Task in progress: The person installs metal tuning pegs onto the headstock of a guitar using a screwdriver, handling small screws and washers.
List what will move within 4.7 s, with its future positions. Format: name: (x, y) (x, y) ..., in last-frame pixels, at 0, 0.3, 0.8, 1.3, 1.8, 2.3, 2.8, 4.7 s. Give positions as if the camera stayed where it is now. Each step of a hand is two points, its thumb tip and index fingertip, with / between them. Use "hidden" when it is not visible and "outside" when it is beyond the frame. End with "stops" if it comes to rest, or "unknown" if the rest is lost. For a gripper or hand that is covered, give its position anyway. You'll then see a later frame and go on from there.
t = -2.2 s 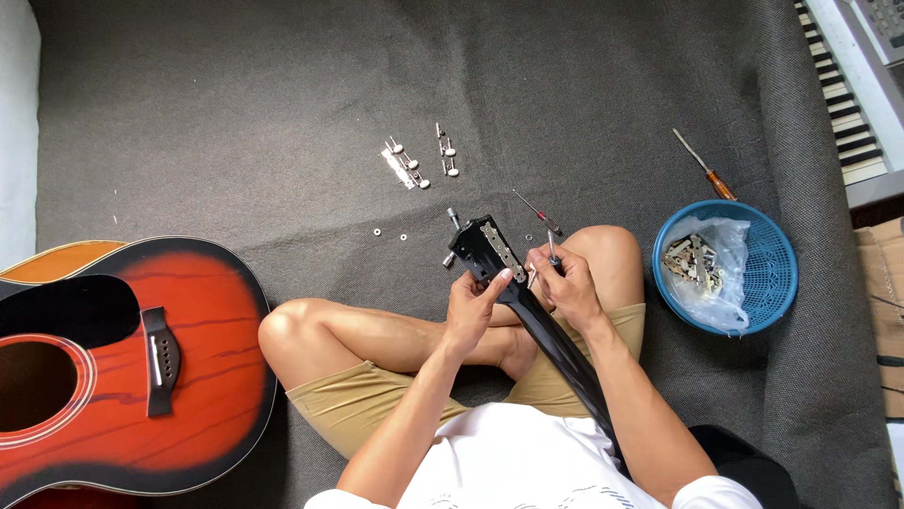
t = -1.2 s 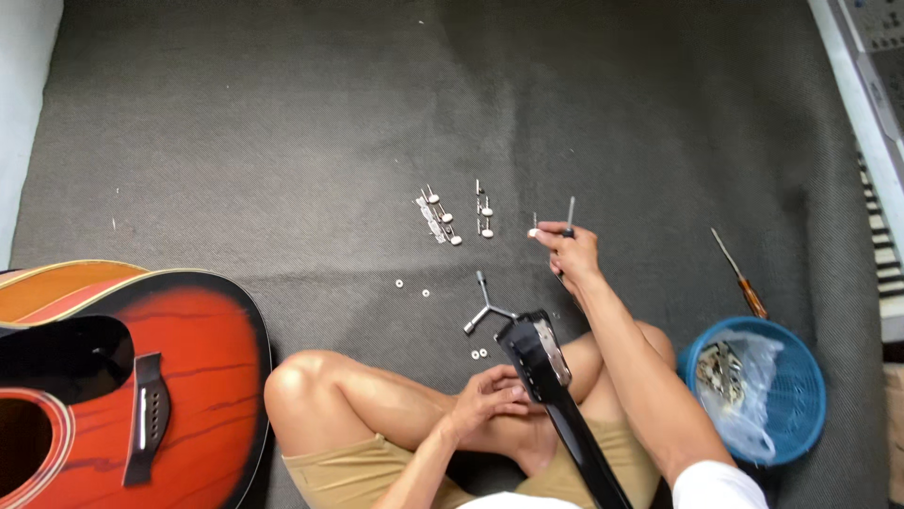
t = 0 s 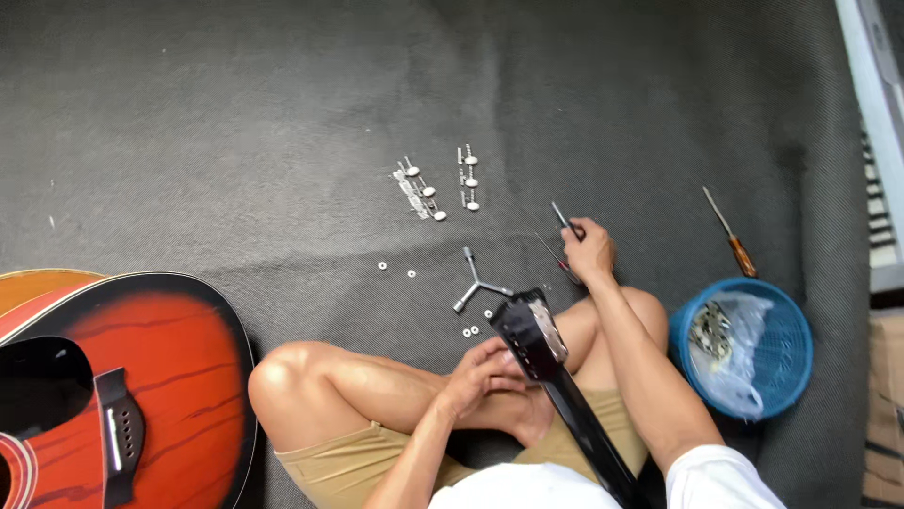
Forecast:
black guitar: (582, 427) (595, 442) (588, 429) (587, 430) (591, 438) (597, 447) (601, 454) (589, 444)
black-handled screwdriver: (572, 226) (571, 240) (572, 242) (580, 257) stops
thin screwdriver with red and clear handle: (559, 262) (559, 262) (559, 262) (553, 256) (624, 319) (647, 407) (628, 409) hidden
left hand: (513, 356)/(519, 350) (514, 359)/(522, 352) (504, 356)/(509, 345) (507, 355)/(507, 363) (508, 352)/(509, 365) (510, 340)/(512, 325) (530, 343)/(527, 328) (551, 359)/(550, 353)
right hand: (565, 229)/(569, 218) (569, 246)/(575, 237) (572, 256)/(582, 238) (559, 283)/(565, 266) (618, 314)/(611, 303) (623, 397)/(636, 393) (623, 395)/(616, 400) unknown

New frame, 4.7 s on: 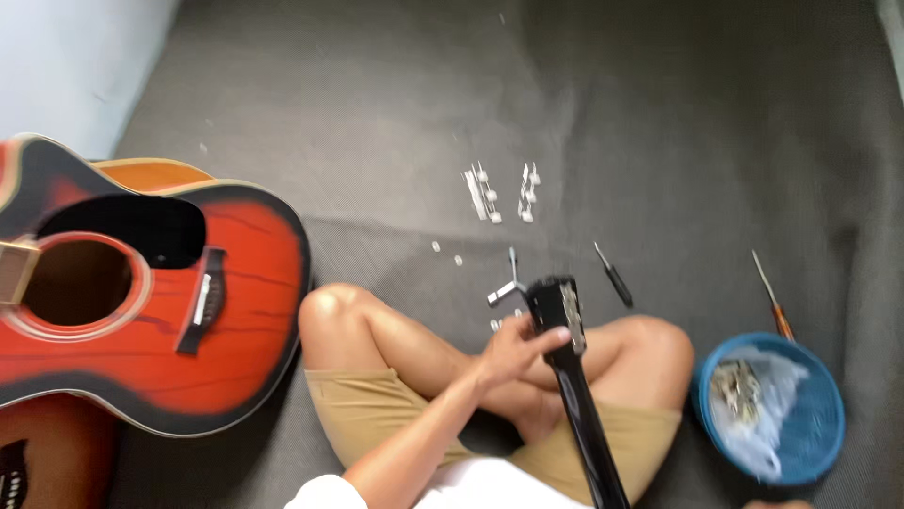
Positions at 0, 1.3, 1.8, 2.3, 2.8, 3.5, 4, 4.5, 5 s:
black guitar: (583, 417) (582, 430) (582, 430) (583, 434) (585, 430) (585, 430) (585, 430) (589, 439) (588, 437)
thin screwdriver with red and clear handle: hidden (600, 320) (592, 315) (588, 317) (585, 313) (582, 302) (590, 314) stops
left hand: (565, 335)/(565, 334) (562, 295)/(559, 280) (561, 294)/(557, 284) (561, 295)/(558, 286) (544, 293)/(546, 280) (436, 346)/(479, 309) (432, 313)/(510, 296) (450, 279)/(537, 280) (452, 274)/(543, 280)

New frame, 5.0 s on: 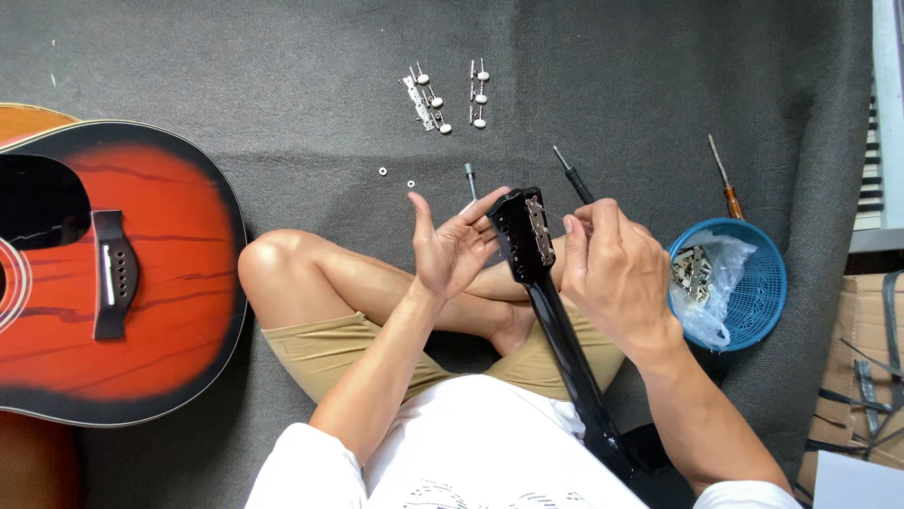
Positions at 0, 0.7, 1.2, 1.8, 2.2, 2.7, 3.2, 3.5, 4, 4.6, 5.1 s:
left hand: (404, 196)/(507, 189) (526, 214)/(519, 187) (529, 207)/(521, 192) (524, 206)/(519, 197) (523, 206)/(517, 208) (521, 207)/(516, 209) (521, 205)/(516, 211) (521, 205)/(516, 209) stops

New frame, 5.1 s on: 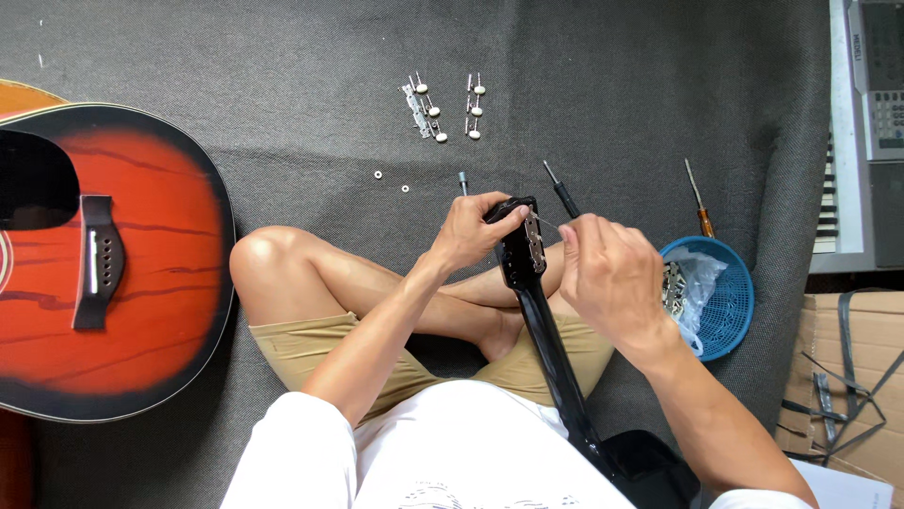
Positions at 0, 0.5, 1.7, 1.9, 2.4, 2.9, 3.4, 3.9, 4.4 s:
left hand: (522, 213)/(519, 210) (524, 214)/(520, 211) (524, 213)/(522, 211) (523, 212)/(520, 211) (523, 212)/(520, 211) (524, 212)/(521, 209) (523, 212)/(520, 209) (522, 212)/(519, 211) (524, 212)/(523, 192)
right hand: (561, 232)/(571, 236) (563, 229)/(558, 216) (560, 237)/(560, 212) (560, 235)/(562, 221) (562, 228)/(556, 213) (569, 228)/(560, 208) stops

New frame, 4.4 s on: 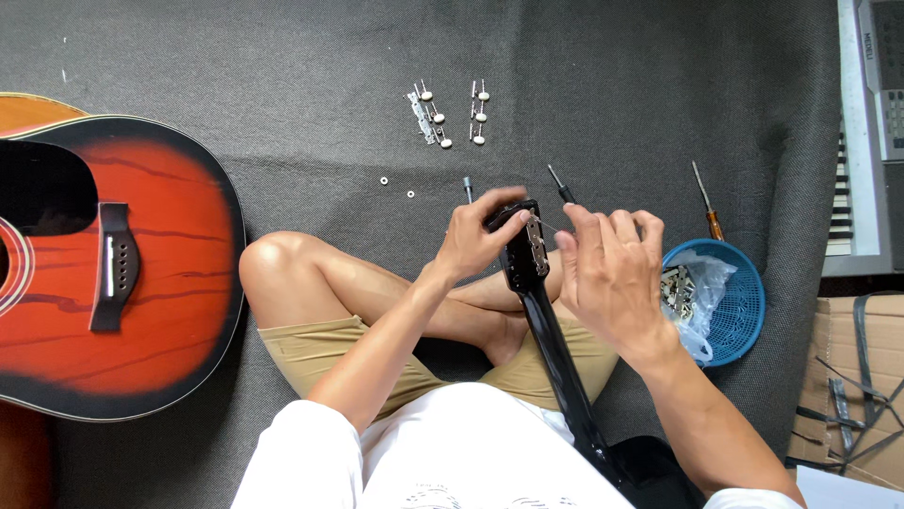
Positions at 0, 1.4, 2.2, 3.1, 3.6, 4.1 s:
black guitar: (557, 358) (555, 349) (549, 329) stops
left hand: (526, 217)/(525, 197) (528, 222)/(526, 219) stops

